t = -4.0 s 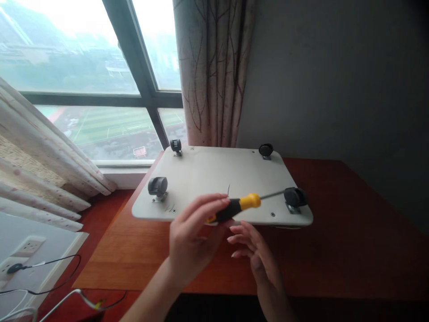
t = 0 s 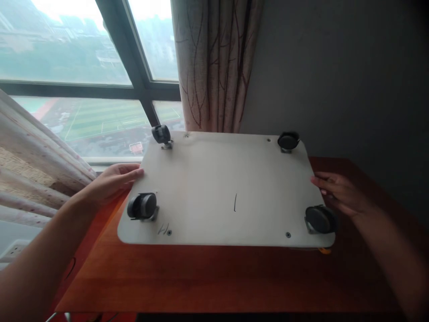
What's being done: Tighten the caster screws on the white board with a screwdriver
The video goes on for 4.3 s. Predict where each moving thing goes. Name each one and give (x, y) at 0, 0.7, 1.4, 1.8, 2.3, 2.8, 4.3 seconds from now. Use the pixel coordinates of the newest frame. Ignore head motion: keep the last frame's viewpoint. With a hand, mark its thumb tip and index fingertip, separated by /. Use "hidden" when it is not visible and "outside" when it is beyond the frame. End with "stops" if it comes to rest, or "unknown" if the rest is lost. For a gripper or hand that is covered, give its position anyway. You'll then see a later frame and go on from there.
white board with casters: (227, 188) (223, 193) (220, 200) (221, 198) stops

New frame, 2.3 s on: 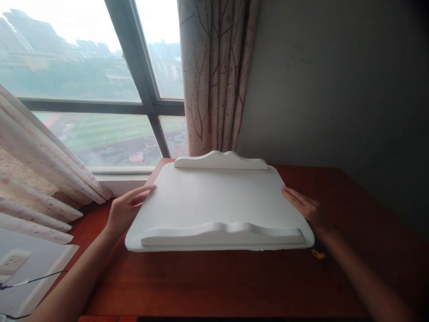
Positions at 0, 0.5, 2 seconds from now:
yellow and black screwdriver: (318, 253) (318, 253) (317, 243)
left hand: (155, 201)/(153, 188) (144, 201)/(148, 191) (131, 220)/(138, 210)
right hand: (295, 203)/(281, 191) (302, 206)/(293, 200) (306, 239)/(303, 225)

